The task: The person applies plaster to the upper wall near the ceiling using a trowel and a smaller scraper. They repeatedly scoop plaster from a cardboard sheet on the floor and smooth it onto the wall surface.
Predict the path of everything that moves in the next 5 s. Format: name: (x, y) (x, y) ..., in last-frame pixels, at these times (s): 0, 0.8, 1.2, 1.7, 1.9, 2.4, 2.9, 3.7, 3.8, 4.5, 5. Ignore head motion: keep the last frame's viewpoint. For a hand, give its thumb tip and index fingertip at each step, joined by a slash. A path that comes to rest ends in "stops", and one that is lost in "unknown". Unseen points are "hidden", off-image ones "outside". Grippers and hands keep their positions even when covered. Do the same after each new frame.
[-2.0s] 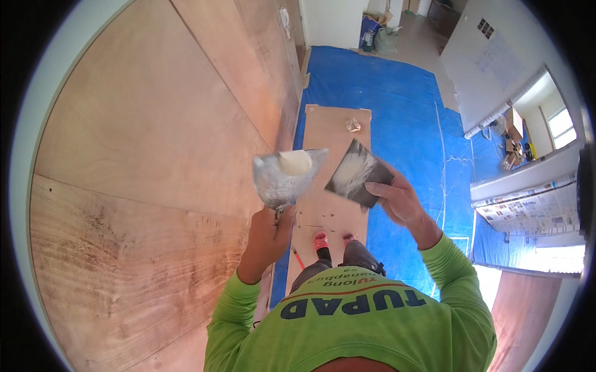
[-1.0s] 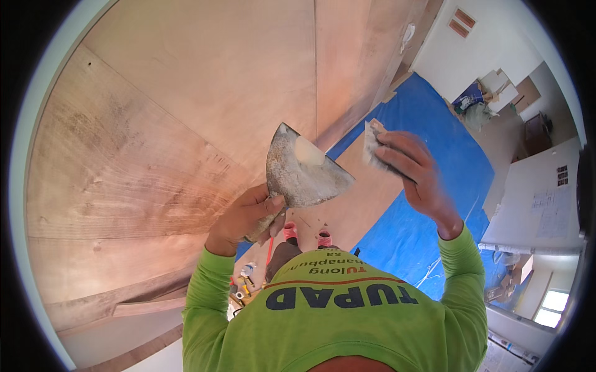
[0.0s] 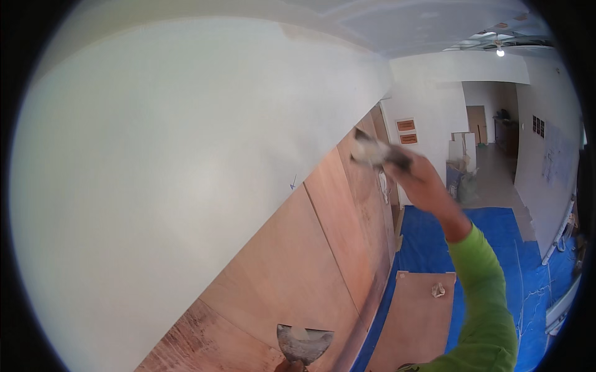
wide metal putty knife with handle: (303, 346) (313, 337) (313, 336) (317, 333) (323, 329) (323, 336) (325, 332) (345, 269) (336, 272) (288, 291) (313, 304)
small rectangular metal scraper: (377, 153) (279, 15) (275, 13) (281, 27) (295, 17) (270, 13) (273, 20) (351, 234) (356, 227) (359, 232) (293, 13)
left hand: (299, 361)/(305, 369) (316, 351)/(324, 353) (318, 348)/(326, 350) (321, 348)/(327, 351) (326, 346)/(330, 346) (330, 350)/(332, 350) (329, 347)/(335, 349) (335, 289)/(344, 284) (331, 292)/(339, 288) (295, 310)/(301, 311) (318, 320)/(323, 328)
right hand: (389, 165)/(376, 151) (303, 24)/(287, 12) (298, 24)/(285, 11) (303, 31)/(286, 20) (313, 26)/(294, 15) (297, 20)/(278, 8) (294, 27)/(276, 17) (371, 237)/(350, 235) (375, 227)/(351, 224) (383, 230)/(356, 235) (309, 18)/(294, 9)

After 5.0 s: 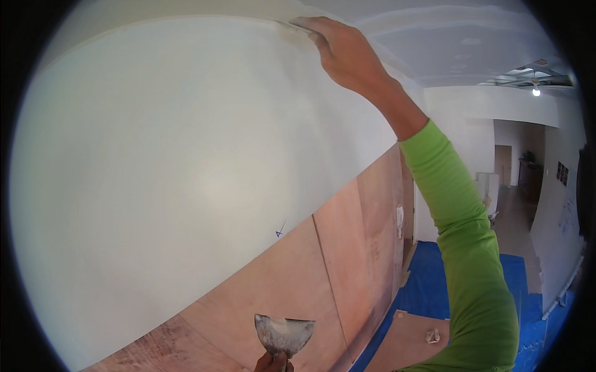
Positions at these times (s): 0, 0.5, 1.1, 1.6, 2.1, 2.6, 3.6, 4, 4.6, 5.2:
wide metal putty knife with handle: (283, 338) (284, 338) (284, 337) (283, 337) (284, 337) (290, 337) (288, 338) (293, 335) (276, 342) (271, 345)
small rectangular metal scraper: (298, 27) (284, 20) (285, 48) (271, 23) (267, 24) (282, 34) (275, 54) (309, 323) (274, 155) (269, 106)
left hand: (283, 355)/(287, 363) (287, 352)/(292, 360) (285, 352)/(291, 363) (281, 349)/(289, 360) (284, 351)/(290, 360) (287, 351)/(294, 364) (286, 353)/(294, 363) (277, 352)/(292, 351) (270, 355)/(274, 357) (267, 359)/(272, 359)
right hand: (316, 34)/(300, 22) (308, 28)/(292, 16) (313, 53)/(292, 40) (297, 28)/(279, 15) (292, 33)/(276, 19) (299, 42)/(281, 30) (296, 58)/(277, 48) (327, 318)/(299, 320) (292, 167)/(277, 153) (292, 110)/(274, 94)

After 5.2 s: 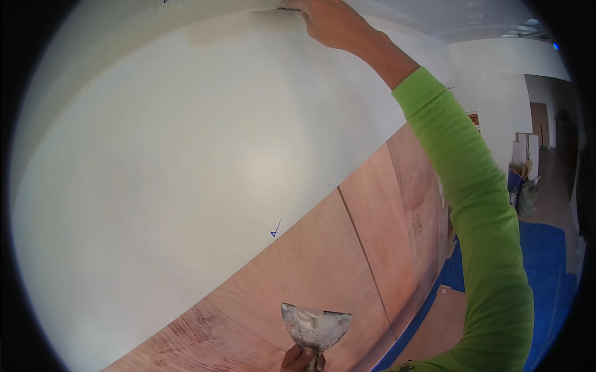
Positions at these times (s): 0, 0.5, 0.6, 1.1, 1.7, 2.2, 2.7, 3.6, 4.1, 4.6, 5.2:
wide metal putty knife with handle: (315, 330) (318, 328) (318, 327) (316, 333) (318, 331) (326, 338) (333, 337) (281, 361) (265, 354) (281, 356) (265, 368)
small rectangular metal scraper: (286, 8) (306, 17) outside outside (311, 61) (355, 319) (354, 333) (310, 344) (322, 344) (154, 10) (130, 20)
left hand: (308, 350)/(316, 350) (312, 350)/(318, 349) (311, 349)/(319, 349) (308, 356)/(315, 362) (307, 353)/(316, 353) (309, 350)/(320, 351) (325, 349)/(327, 335) outside outside outside outside
right hand: (314, 7)/outside (328, 21)/(300, 11) (314, 5)/outside outside (355, 80)/(313, 58) (374, 321)/(354, 313) (363, 331)/(353, 328) (330, 349)/(307, 347) (337, 349)/(313, 351) (164, 7)/(151, 2) (151, 5)/(141, 3)

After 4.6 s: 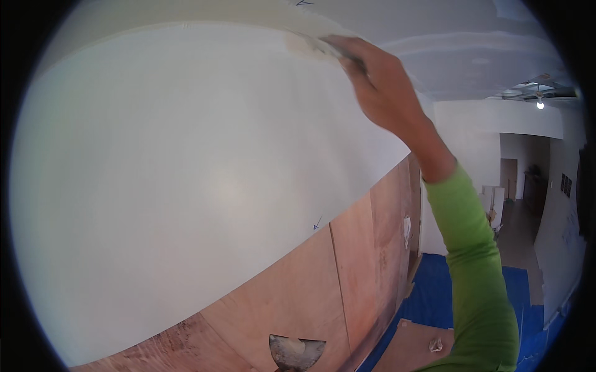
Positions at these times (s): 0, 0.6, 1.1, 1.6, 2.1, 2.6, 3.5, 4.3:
wide metal putty knife with handle: (295, 354) (284, 366) (289, 365) (293, 365) (289, 367) (286, 363) (329, 360) outside
small rectangular metal scraper: (333, 51) (276, 25) (282, 44) (294, 18) (277, 12) (300, 43) (346, 335) (328, 344)
left hand: (292, 370)/outside outside outside outside outside outside outside outside
right hand: (347, 59)/(330, 40) (308, 32)/(290, 17) (311, 55)/(289, 36) (315, 25)/(297, 13) (310, 18)/(291, 6) (319, 48)/(297, 38) (368, 337)/(342, 330) (334, 339)/(325, 342)

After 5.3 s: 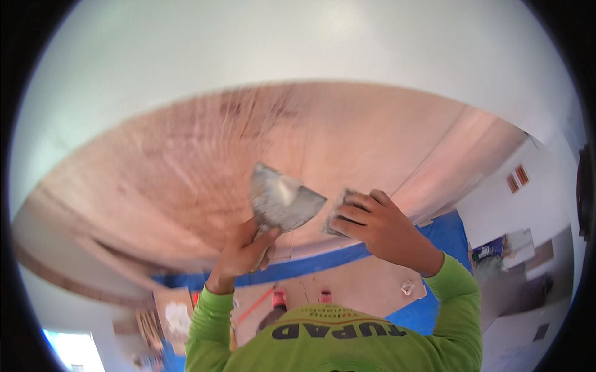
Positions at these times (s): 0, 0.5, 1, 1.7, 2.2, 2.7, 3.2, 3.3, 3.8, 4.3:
wide metal putty knife with handle: (280, 205) (295, 117) (304, 120) (301, 130) (303, 133) (299, 134) (302, 134) (302, 134) stops
left hand: (275, 231)/(272, 236) (272, 129)/(275, 115) (275, 125)/(277, 112) (269, 131)/(274, 112) (268, 133)/(272, 117) (270, 134)/(273, 123) (270, 137)/(273, 117) (272, 139)/(274, 119) (275, 139)/(279, 128) (280, 142)/(282, 130)

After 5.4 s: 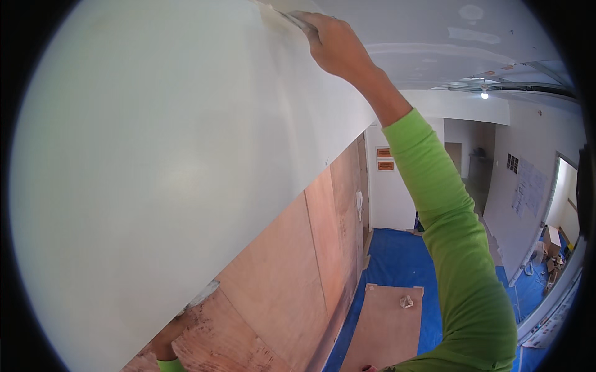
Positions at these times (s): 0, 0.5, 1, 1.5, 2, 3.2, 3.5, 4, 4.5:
wide metal putty knife with handle: (202, 296) (208, 295) (258, 309) (295, 307) (302, 323) (261, 326) (178, 329) hidden hidden
small rectangular metal scraper: (293, 20) (279, 14) (347, 252) (351, 274) (344, 295) (324, 309) (348, 160) (256, 27) (246, 29)
left hand: (189, 310)/(183, 297) (189, 315)/(184, 302) (257, 335)/(256, 329) (305, 333)/(301, 329) (302, 337)/(298, 328) (266, 347)/(268, 349) (184, 331)/(175, 321) (165, 323)/(158, 313) (165, 323)/(156, 314)
right hand: (309, 29)/(294, 15) (297, 19)/(285, 6) (369, 259)/(344, 252) (362, 285)/(343, 276) (355, 291)/(341, 288) (340, 306)/(318, 309) (355, 180)/(342, 171) (279, 36)/(266, 25) (265, 36)/(253, 22)

